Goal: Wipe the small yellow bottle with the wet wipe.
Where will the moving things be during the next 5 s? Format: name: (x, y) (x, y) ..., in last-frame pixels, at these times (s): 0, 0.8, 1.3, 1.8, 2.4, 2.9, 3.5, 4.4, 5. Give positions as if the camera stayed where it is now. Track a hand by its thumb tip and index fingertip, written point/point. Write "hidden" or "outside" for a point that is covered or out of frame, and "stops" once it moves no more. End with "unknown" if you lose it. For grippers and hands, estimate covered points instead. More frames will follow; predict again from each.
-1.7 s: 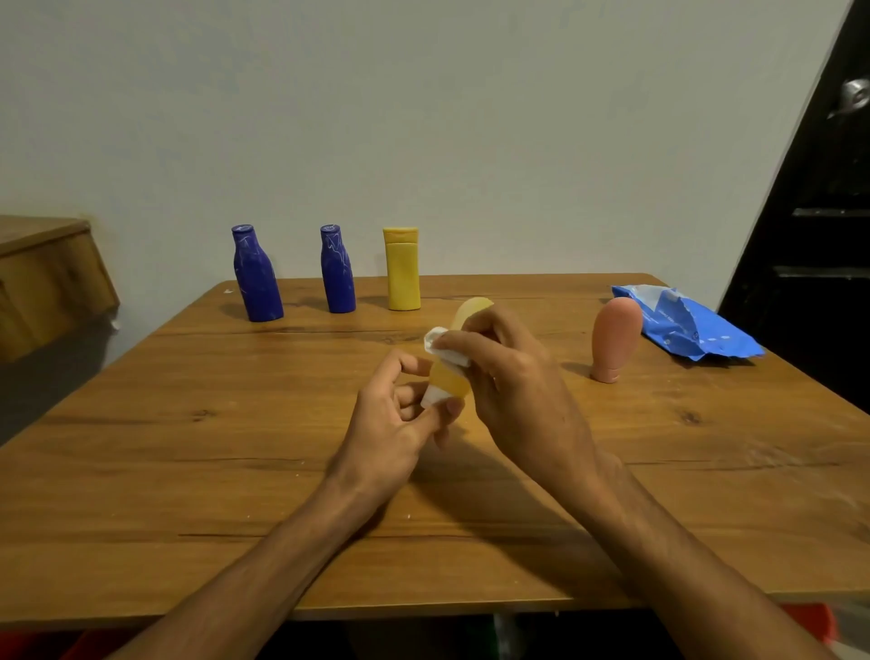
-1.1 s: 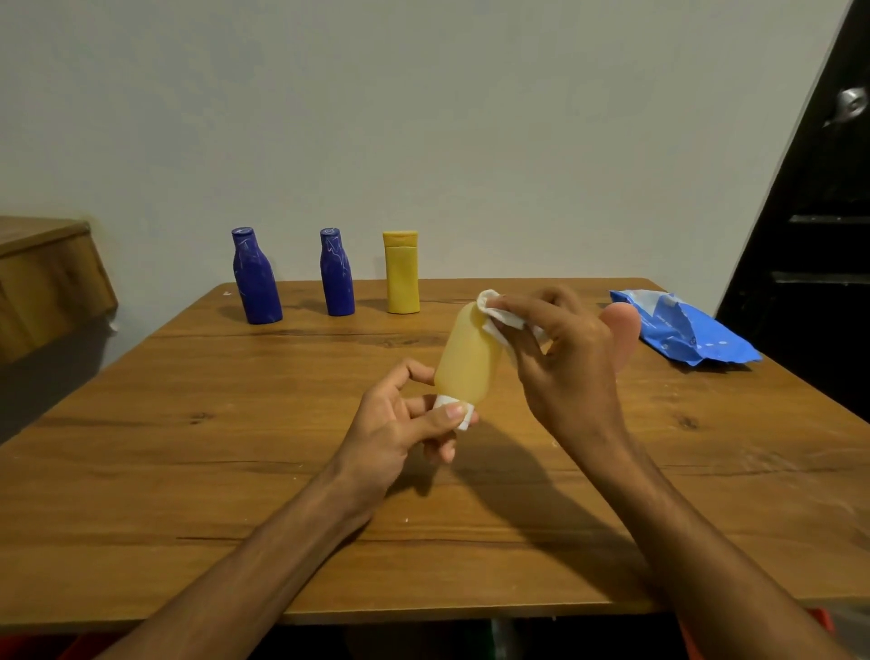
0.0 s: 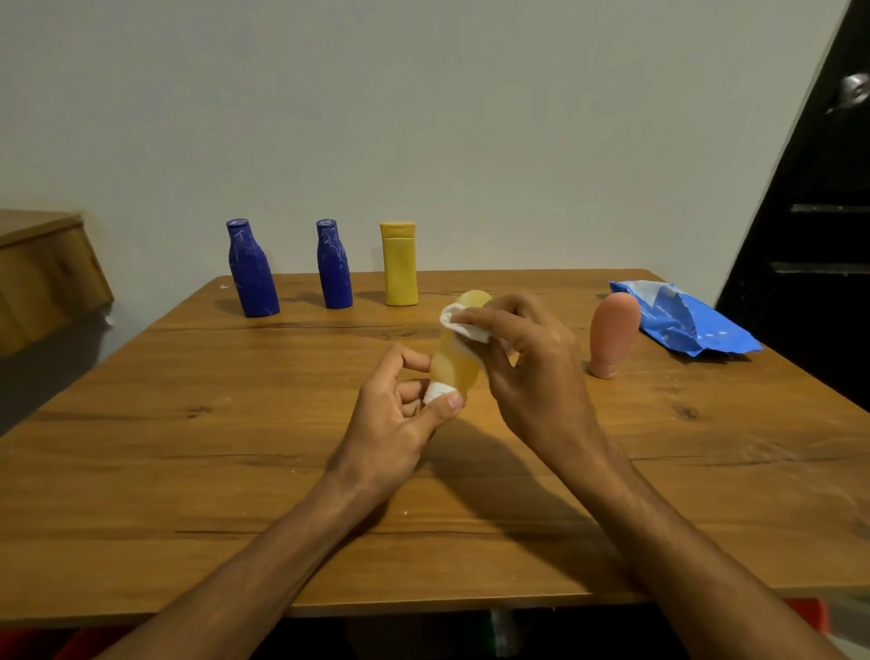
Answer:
small yellow bottle with white cap: (457, 351) (466, 349) (433, 327) (414, 317) (420, 310) (407, 309) (414, 309) (403, 313) (413, 314)
white wet wipe: (462, 325) (505, 309) (465, 343) (477, 331) (453, 348) (450, 353) (455, 353) (450, 357) (449, 362)
left hand: (458, 393)/(441, 366) (461, 395)/(445, 360) (430, 367)/(427, 350) (406, 347)/(422, 340) (425, 362)/(426, 334) (410, 355)/(421, 339) (420, 355)/(424, 331) (417, 358)/(425, 333) (419, 355)/(438, 344)
right hand: (466, 339)/(458, 308) (496, 310)/(497, 280) (456, 336)/(453, 307) (469, 327)/(471, 294) (445, 344)/(441, 316) (443, 346)/(444, 316) (450, 343)/(450, 323) (445, 351)/(445, 326) (441, 354)/(442, 328)

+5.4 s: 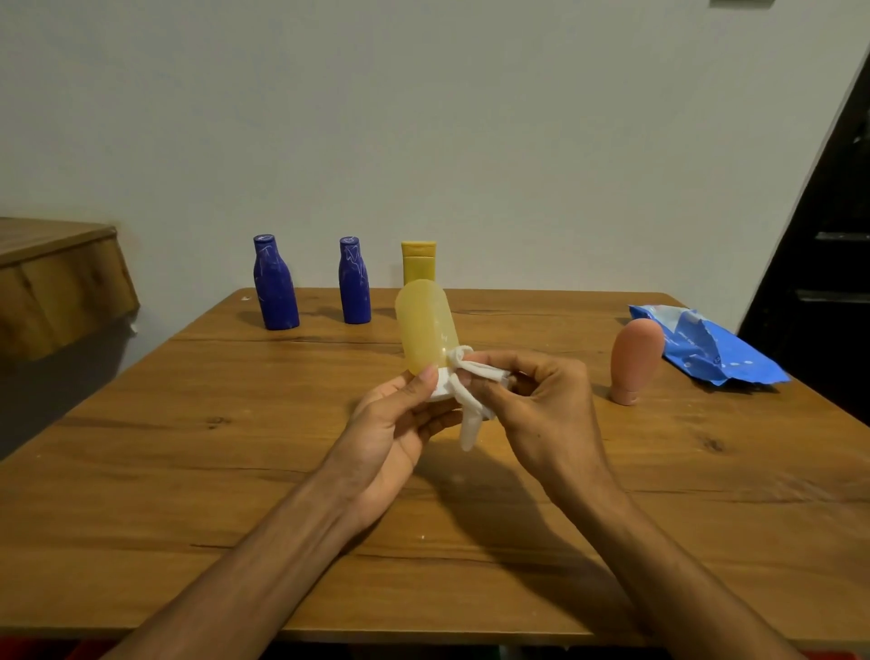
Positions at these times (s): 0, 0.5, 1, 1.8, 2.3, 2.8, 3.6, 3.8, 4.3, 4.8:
small yellow bottle with white cap: (428, 335) (424, 341) (414, 357) (411, 352) (419, 360) (425, 336) (456, 348) (460, 354) (464, 363) (468, 359)
white wet wipe: (470, 385) (480, 376) (472, 376) (450, 391) (443, 394) (472, 380) (491, 366) (476, 379) (452, 383) (438, 396)
left hand: (433, 370)/(453, 362) (430, 369)/(455, 365) (416, 362)/(444, 364) (420, 362)/(440, 368) (425, 370)/(449, 374) (439, 370)/(454, 360) (469, 395)/(474, 381) (472, 403)/(476, 390) (474, 418)/(478, 394) (463, 427)/(472, 396)
right hand: (464, 376)/(465, 355) (474, 368)/(478, 340) (466, 372)/(468, 340) (449, 410)/(453, 379) (442, 413)/(446, 383) (466, 367)/(466, 339) (483, 358)/(480, 328) (471, 379)/(461, 350) (461, 405)/(447, 376) (451, 431)/(438, 396)

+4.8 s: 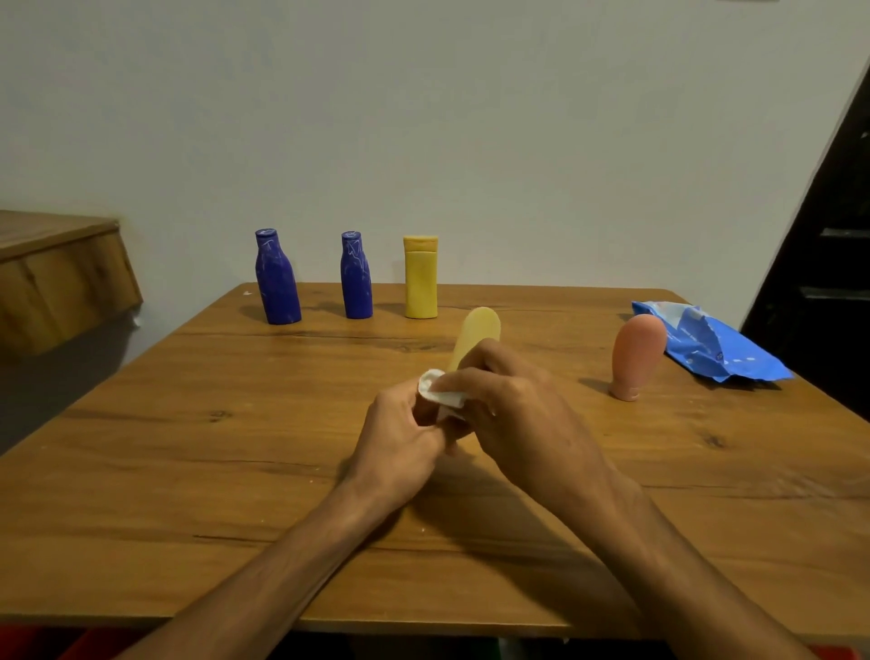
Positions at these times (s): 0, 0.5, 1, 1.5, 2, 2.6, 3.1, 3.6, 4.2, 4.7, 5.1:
small yellow bottle with white cap: (469, 354) (472, 349) (453, 346) (456, 344) (461, 350) (472, 358) (485, 380) (486, 379) (485, 379) (468, 357) (481, 375)
white wet wipe: (439, 391) (463, 362) (477, 374) (491, 364) (496, 357) (509, 348) (516, 343) (508, 333) (506, 333) (492, 361) (518, 344)
left hand: (464, 421)/(473, 391) (476, 404)/(475, 375) (466, 386)/(465, 367) (462, 384)/(467, 367) (463, 380)/(475, 387) (474, 393)/(482, 389) (498, 426)/(493, 398) (493, 422)/(491, 386) (489, 422)/(489, 389) (472, 396)/(477, 377) (485, 418)/(486, 389)
right hand: (451, 425)/(439, 390) (470, 384)/(463, 354) (469, 364)/(464, 346) (483, 353)/(487, 327) (491, 346)/(494, 319) (502, 337)/(508, 310) (504, 330)/(505, 303) (503, 342)/(498, 305) (509, 340)/(502, 308) (484, 354)/(481, 322) (511, 330)/(515, 301)

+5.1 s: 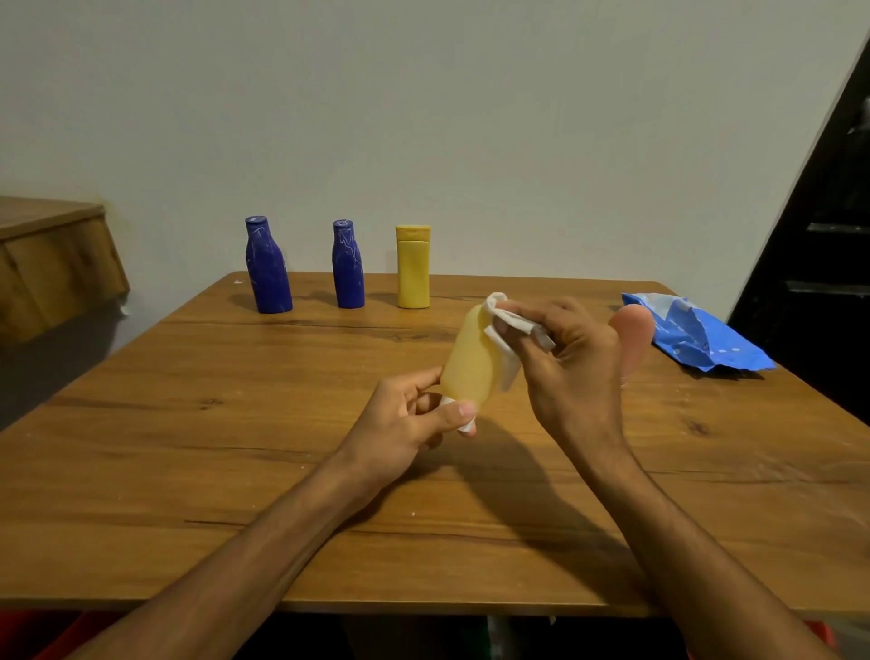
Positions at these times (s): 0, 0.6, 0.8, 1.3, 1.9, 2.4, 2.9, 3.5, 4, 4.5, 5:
small yellow bottle with white cap: (472, 362) (467, 359) (469, 360) (447, 337) (455, 342) (463, 348) (477, 367) (468, 374) (471, 378) (479, 371) (456, 338)
white wet wipe: (508, 331) (478, 332) (484, 330) (474, 355) (492, 346) (491, 346) (503, 334) (467, 345) (473, 351) (515, 330) (477, 357)
left hand: (475, 404)/(476, 376) (469, 396)/(475, 374) (474, 397)/(476, 373) (452, 371)/(465, 364) (453, 377)/(466, 368) (473, 377)/(470, 370) (490, 418)/(483, 379) (479, 416)/(466, 366) (481, 416)/(465, 360) (479, 413)/(466, 364) (460, 368)/(461, 359)
right hand: (501, 317)/(506, 289) (477, 347)/(471, 315) (486, 341)/(481, 306) (464, 348)/(458, 324) (479, 337)/(479, 310) (478, 337)/(476, 310) (494, 323)/(492, 297) (467, 365)/(460, 335) (468, 359)/(456, 330) (509, 317)/(507, 292) (468, 350)/(461, 326)

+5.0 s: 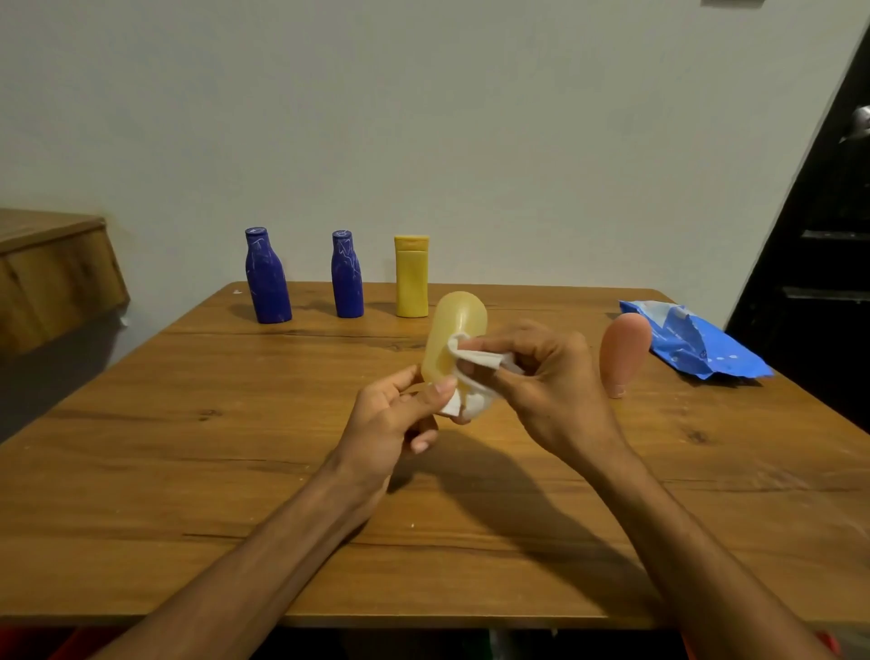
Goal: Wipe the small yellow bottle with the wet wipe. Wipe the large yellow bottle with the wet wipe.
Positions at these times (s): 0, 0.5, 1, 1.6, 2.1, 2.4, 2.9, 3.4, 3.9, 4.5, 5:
small yellow bottle with white cap: (454, 348) (438, 345) (423, 340) (468, 372) (499, 320) (542, 333) (562, 346) stops
white wet wipe: (474, 367) (488, 358) (478, 362) (495, 344) (533, 371) (599, 386) (603, 397) (598, 411) (594, 411) (461, 354) (435, 320)
left hand: (458, 378)/(460, 369) (437, 369)/(455, 377) (423, 362)/(445, 372) (473, 408)/(470, 376) (510, 355)/(505, 348) (561, 365)/(537, 342) (571, 377)/(553, 355) (569, 375)/(547, 344) (564, 377)/(543, 347) (434, 339)/(426, 315) (413, 316)/(393, 291)
right hand: (465, 360)/(458, 336) (482, 346)/(481, 322) (473, 348)/(473, 324) (489, 338)/(491, 312) (519, 355)/(520, 339) (581, 372)/(590, 364) (589, 378)/(594, 370) (584, 392)/(586, 382) (579, 391)/(581, 381) (448, 341)/(447, 330) (431, 306)/(430, 300)

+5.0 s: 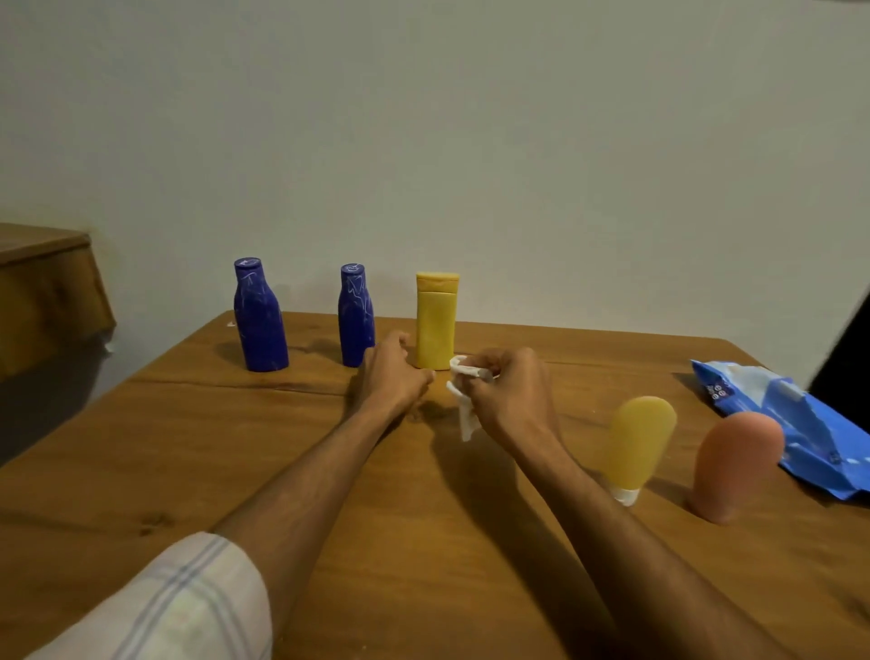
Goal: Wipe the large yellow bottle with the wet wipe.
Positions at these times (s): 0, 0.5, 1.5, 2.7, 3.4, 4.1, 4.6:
white wet wipe: (465, 389) (467, 380) (486, 472) (499, 611) (431, 636) (479, 577) (463, 528)
large yellow bottle: (436, 320) (436, 322) (418, 392) (443, 479) (439, 488) (487, 518) (500, 537)
left hand: (434, 372)/(411, 338) (446, 354)/(414, 322) (429, 397)/(440, 383) (388, 451)/(474, 460) (384, 463)/(490, 486) (418, 491)/(514, 491) (428, 505)/(528, 498)
right hand: (461, 372)/(460, 361) (464, 361)/(467, 350) (471, 445)/(472, 415) (488, 595)/(473, 540) outside/(406, 592) (477, 601)/(465, 524) (467, 565)/(453, 500)

